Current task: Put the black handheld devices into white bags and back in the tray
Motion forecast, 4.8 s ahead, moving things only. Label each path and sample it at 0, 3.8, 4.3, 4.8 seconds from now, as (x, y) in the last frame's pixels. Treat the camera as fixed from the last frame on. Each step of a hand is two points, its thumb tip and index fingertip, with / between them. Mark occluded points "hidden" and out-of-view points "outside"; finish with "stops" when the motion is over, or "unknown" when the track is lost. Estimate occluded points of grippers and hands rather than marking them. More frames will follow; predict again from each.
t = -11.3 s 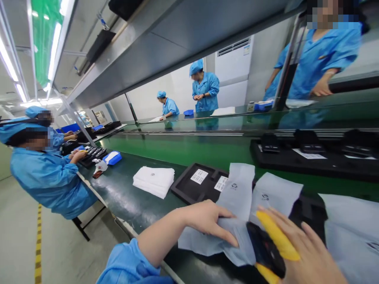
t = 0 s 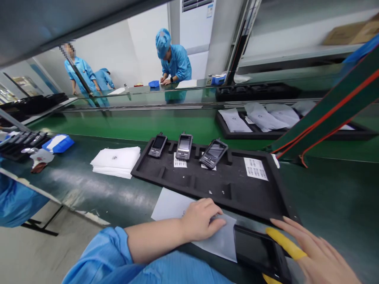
white bag: (192, 223) hidden hidden (249, 174)
white bag: hidden (117, 162) (155, 192) (180, 200)
left hand: (224, 221)/(220, 216) (129, 163)/(126, 165) (182, 204)/(183, 205) (219, 228)/(215, 217)

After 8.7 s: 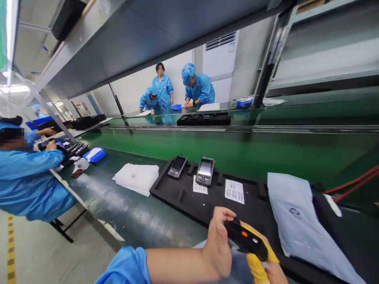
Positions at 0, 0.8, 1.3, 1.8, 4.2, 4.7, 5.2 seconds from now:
black handheld device: (246, 239) (240, 245) (259, 248) (267, 255) hidden hidden hidden
white bag: (237, 267) (224, 255) (242, 254) (253, 269) (252, 199) (251, 200) (249, 202)
white bag: hidden hidden hidden hidden hidden (189, 240) (199, 264)
left hand: (216, 224)/(234, 219) (206, 214)/(211, 203) (236, 230)/(236, 225) unknown
right hand: (251, 256)/(243, 227) (247, 273)/(234, 240) (279, 272)/(257, 242) (296, 279)/(267, 242) (250, 229)/(239, 215) (256, 224)/(245, 214) (269, 212)/(261, 207)

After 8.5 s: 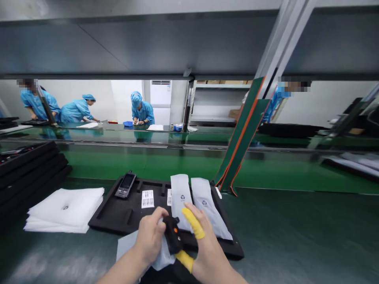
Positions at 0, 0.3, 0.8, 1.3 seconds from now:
white bag: (145, 248) (154, 249) (168, 249) (179, 242)
left hand: (166, 223)/(170, 220) (153, 219)/(165, 220) (147, 235)/(161, 214) (155, 228)/(166, 212)
right hand: (186, 245)/(183, 211) (169, 246)/(167, 222) (179, 242)/(174, 218) (196, 222)/(180, 215)

